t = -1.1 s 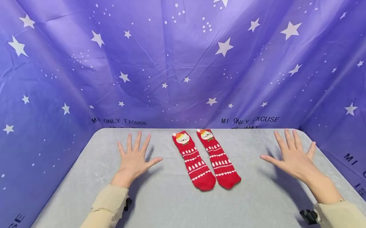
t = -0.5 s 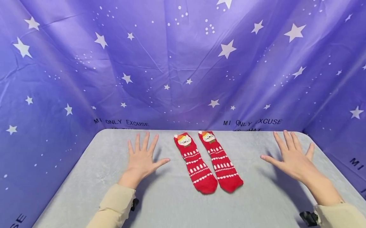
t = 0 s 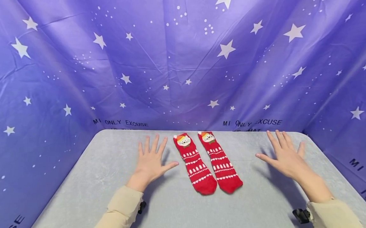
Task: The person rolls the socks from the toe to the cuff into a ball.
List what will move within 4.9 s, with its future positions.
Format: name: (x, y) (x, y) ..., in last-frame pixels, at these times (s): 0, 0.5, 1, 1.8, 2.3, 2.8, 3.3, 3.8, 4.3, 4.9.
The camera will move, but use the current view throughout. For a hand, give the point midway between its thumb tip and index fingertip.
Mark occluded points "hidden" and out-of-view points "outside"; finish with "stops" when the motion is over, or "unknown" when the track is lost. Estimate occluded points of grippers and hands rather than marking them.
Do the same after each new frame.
red Christmas sock: (220, 163) (220, 163) (220, 163) (220, 163) (219, 162) (212, 160) (195, 162) stops
right hand: (266, 142) (257, 140) (239, 138) (223, 136) (218, 139) (210, 132) (192, 135) (195, 142) (200, 145) (216, 188)

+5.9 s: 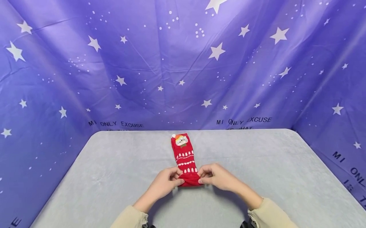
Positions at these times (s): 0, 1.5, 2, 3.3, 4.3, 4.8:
left hand: (186, 182) (181, 180) (180, 177) (177, 179) (175, 176) (178, 180)
right hand: (202, 183) (203, 180) (202, 174) (200, 179) (199, 174) (197, 177)

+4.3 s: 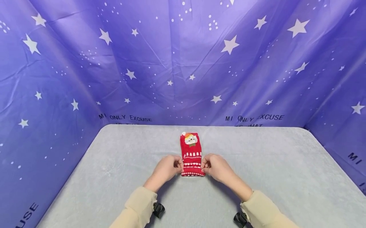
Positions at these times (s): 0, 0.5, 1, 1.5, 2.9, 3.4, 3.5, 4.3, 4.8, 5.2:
red Christmas sock: (192, 157) (192, 157) (192, 154) (192, 151) stops
left hand: (183, 172) (186, 176) (184, 170) (184, 163) (186, 162) (186, 161) (187, 162) (186, 159) stops
right hand: (207, 171) (205, 174) (205, 170) (205, 163) (203, 162) (203, 161) (203, 162) (206, 159) (205, 156) (204, 156)

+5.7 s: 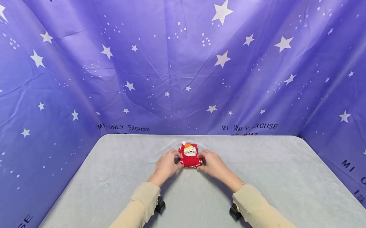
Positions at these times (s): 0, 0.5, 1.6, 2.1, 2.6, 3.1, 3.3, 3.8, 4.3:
left hand: (185, 164) (183, 164) (183, 162) (185, 164) (185, 160) (187, 156) (189, 155) (187, 150) (194, 156)
right hand: (200, 165) (199, 163) (202, 162) (201, 161) (198, 161) (200, 157) stops

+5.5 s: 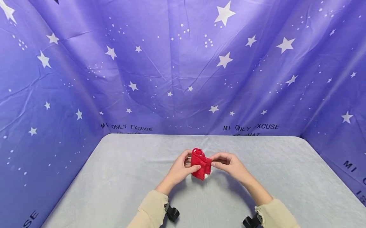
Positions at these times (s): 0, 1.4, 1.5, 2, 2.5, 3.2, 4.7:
red Christmas sock: (201, 165) (200, 162) (200, 162) (203, 166) (200, 165) (200, 164) (212, 174)
red Christmas sock: (198, 167) (197, 163) (197, 164) (201, 169) (199, 168) (200, 168) (210, 182)
left hand: (202, 161) (199, 158) (199, 158) (204, 157) (199, 158) (201, 158) (215, 172)

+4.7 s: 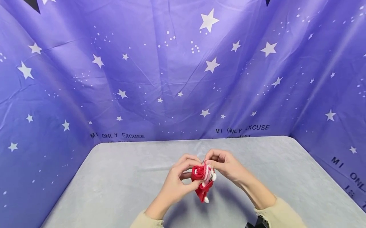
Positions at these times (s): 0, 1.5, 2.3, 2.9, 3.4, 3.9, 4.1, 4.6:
red Christmas sock: (204, 178) (197, 163) (194, 165) (193, 166) (190, 165) (174, 156) (183, 161) (188, 165)
red Christmas sock: (202, 186) (197, 169) (195, 174) (193, 174) (190, 172) (174, 162) (183, 167) (187, 172)
left hand: (206, 175) (198, 161) (188, 161) (189, 160) (188, 159) (172, 152) (179, 156) (184, 159)
right hand: (208, 166) (207, 159) (211, 165) (205, 165) (204, 172) (208, 176) (204, 165) (198, 167)

